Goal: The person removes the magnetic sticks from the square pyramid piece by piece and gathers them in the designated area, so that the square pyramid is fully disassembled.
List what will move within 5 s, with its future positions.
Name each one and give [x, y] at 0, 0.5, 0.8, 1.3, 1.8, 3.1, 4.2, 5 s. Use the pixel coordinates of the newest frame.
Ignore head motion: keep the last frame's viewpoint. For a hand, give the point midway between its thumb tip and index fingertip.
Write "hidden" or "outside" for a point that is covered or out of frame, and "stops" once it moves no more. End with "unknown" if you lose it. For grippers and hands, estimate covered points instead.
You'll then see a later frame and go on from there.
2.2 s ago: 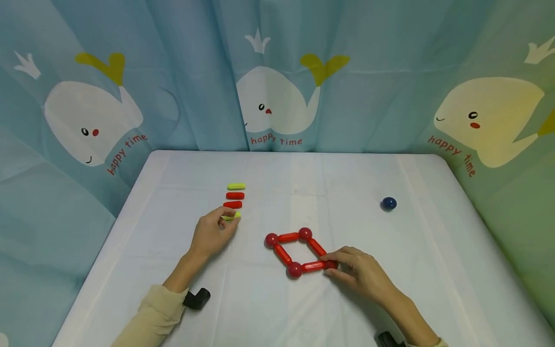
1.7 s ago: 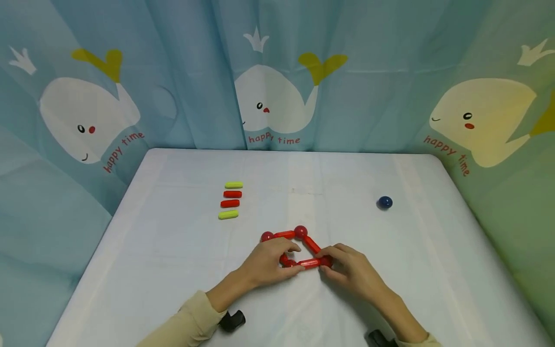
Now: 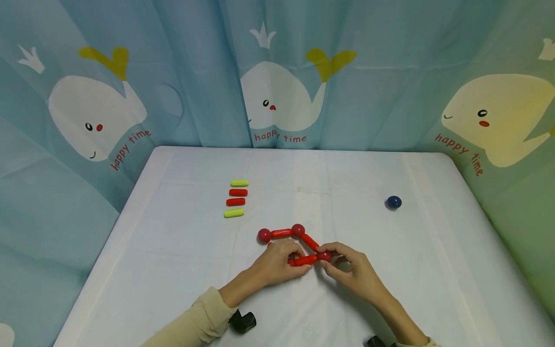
red magnetic ball: [325, 256] [321, 257] [318, 258] [315, 261] [316, 257] [348, 235] [413, 212] [413, 211]
red magnetic ball: [292, 260] [286, 268] [282, 272] [277, 271] hidden hidden hidden hidden
red magnetic ball: [297, 230] [296, 230] [294, 230] [287, 226] [289, 230] stops
red magnetic stick: [306, 260] [309, 260] [300, 264] [296, 265] [301, 263] stops
red magnetic stick: [281, 233] [278, 232] [276, 232] [269, 233] [272, 234] [273, 236] stops
left hand: [317, 264] [321, 248] [321, 249] [320, 242] [319, 251] [321, 261] [318, 264] [322, 266]
right hand: [330, 259] [327, 260] [325, 261] [322, 264] [323, 260] [357, 237] [422, 210] [426, 212]

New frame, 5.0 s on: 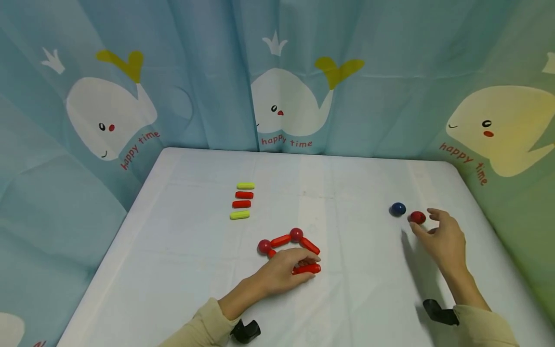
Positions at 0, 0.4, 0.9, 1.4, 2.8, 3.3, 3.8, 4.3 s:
red magnetic ball: hidden hidden hidden [303, 267] [325, 256] stops
red magnetic ball: [265, 247] [280, 252] [276, 243] [275, 240] [293, 241] stops
red magnetic ball: [297, 234] [306, 231] [306, 228] [305, 229] [318, 222] stops
red magnetic stick: [309, 269] [328, 268] [314, 269] [298, 264] [271, 255] [241, 234] [240, 227] [240, 225]
red magnetic stick: [272, 254] [290, 257] [287, 251] hidden [309, 248] stops
red magnetic stick: [280, 241] [293, 241] [291, 235] [290, 235] [305, 231] stops
red magnetic stick: [310, 246] [322, 238] [320, 238] [319, 239] [334, 229] stops
left hand: [328, 269] [347, 271] [328, 276] [315, 269] [283, 258] [253, 238] [252, 229] [252, 226]
right hand: [430, 218] [382, 237] [345, 253] [326, 262] stops

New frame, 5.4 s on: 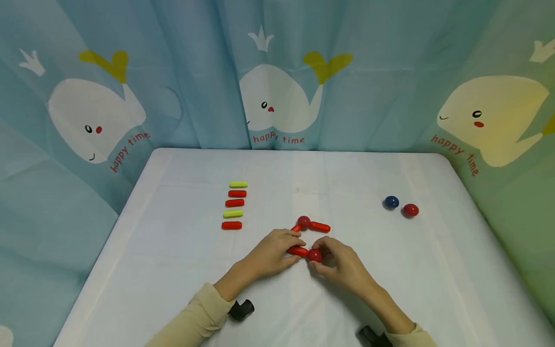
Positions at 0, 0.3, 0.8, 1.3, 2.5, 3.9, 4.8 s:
red magnetic ball: [315, 255] [317, 252] [318, 250] [341, 234] [392, 217] stops
red magnetic ball: [304, 223] [303, 222] [302, 220] [299, 221] [299, 221] [315, 226] [317, 225]
red magnetic stick: [298, 251] [300, 250] [300, 248] [299, 249] [299, 250] [300, 242] [293, 236]
red magnetic stick: [296, 229] [296, 228] [295, 229] [293, 230] [293, 230] [309, 235] [307, 237]
red magnetic stick: [320, 227] [319, 225] [318, 223] [315, 223] [315, 223] [332, 229] [334, 227]
left hand: [313, 252] [315, 251] [315, 250] [315, 253] [314, 255] [317, 246] [306, 239]
right hand: [322, 259] [326, 256] [328, 252] [351, 237] [404, 216] [378, 228] [336, 245]

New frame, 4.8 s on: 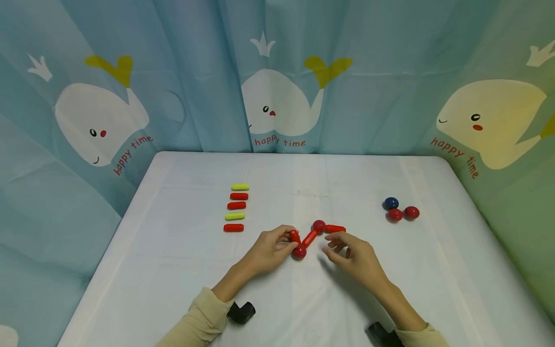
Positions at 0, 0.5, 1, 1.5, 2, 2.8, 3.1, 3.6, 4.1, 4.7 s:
red magnetic stick: [295, 238] [291, 240] [284, 242] [283, 247] [280, 236] [257, 215] [226, 191] [220, 183] stops
left hand: [308, 240] [304, 245] [297, 247] [294, 250] [293, 245] [268, 219] [238, 195] [231, 187] [232, 190] [251, 183]
right hand: [337, 246] [314, 254] [312, 252] stops

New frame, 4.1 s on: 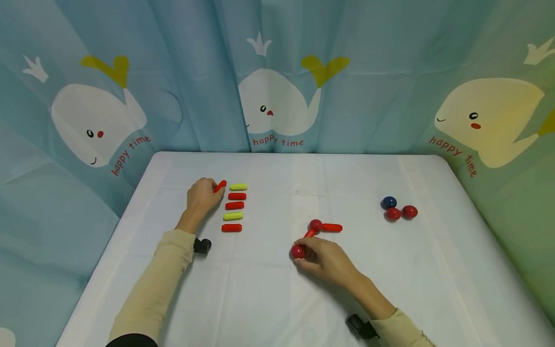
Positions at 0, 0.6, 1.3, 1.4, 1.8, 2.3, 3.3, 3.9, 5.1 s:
red magnetic ball: [297, 252] [296, 251] [303, 260] [303, 261] [305, 262] [308, 260] [320, 244] [346, 231] [397, 222]
red magnetic ball: [315, 227] [310, 223] [292, 226] [290, 227] [292, 230] [291, 230] hidden hidden hidden
red magnetic stick: [309, 235] [305, 235] [296, 242] stops
red magnetic stick: [331, 227] [326, 222] [301, 216] [300, 217] [298, 218] [296, 219] [299, 228] stops
left hand: [230, 190] [249, 183] [305, 241] [307, 243] [308, 248] stops
right hand: [307, 255] [307, 254] [309, 264] [310, 265] [313, 267] [319, 265] [331, 249] [366, 236] [417, 225]

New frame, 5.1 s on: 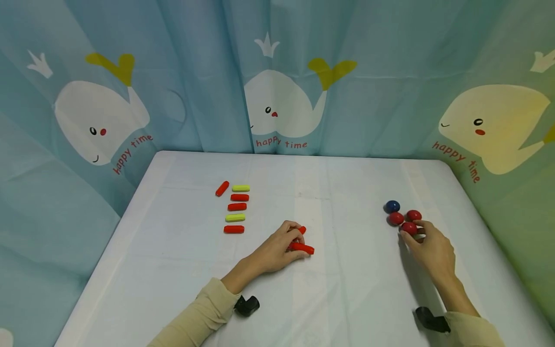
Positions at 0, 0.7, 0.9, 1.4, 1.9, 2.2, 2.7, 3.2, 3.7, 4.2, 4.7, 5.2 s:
red magnetic ball: [409, 228] [406, 241] stops
red magnetic ball: hidden hidden hidden [295, 255] [294, 258] [299, 256] [308, 256] [314, 253] [314, 253] [327, 246] stops
red magnetic stick: [303, 248] [304, 246] [305, 241] [307, 242] [310, 252] [309, 253] [324, 242] [325, 238] [325, 237] [339, 231] stops
red magnetic stick: [301, 230] [302, 230] [305, 233] [301, 233] [301, 234] [303, 235] [301, 239] [296, 247] [297, 248] [285, 234] [241, 213] [217, 207]
left hand: [315, 252] [315, 249] [315, 244] [313, 241] [313, 240] [315, 240] [314, 242] [307, 250] [307, 251] [294, 238] [251, 217] [228, 211]
right hand: [420, 230] [409, 230] [396, 233] [362, 241] [327, 256] [313, 260] [318, 259] [322, 256] [324, 257] [337, 249] stops

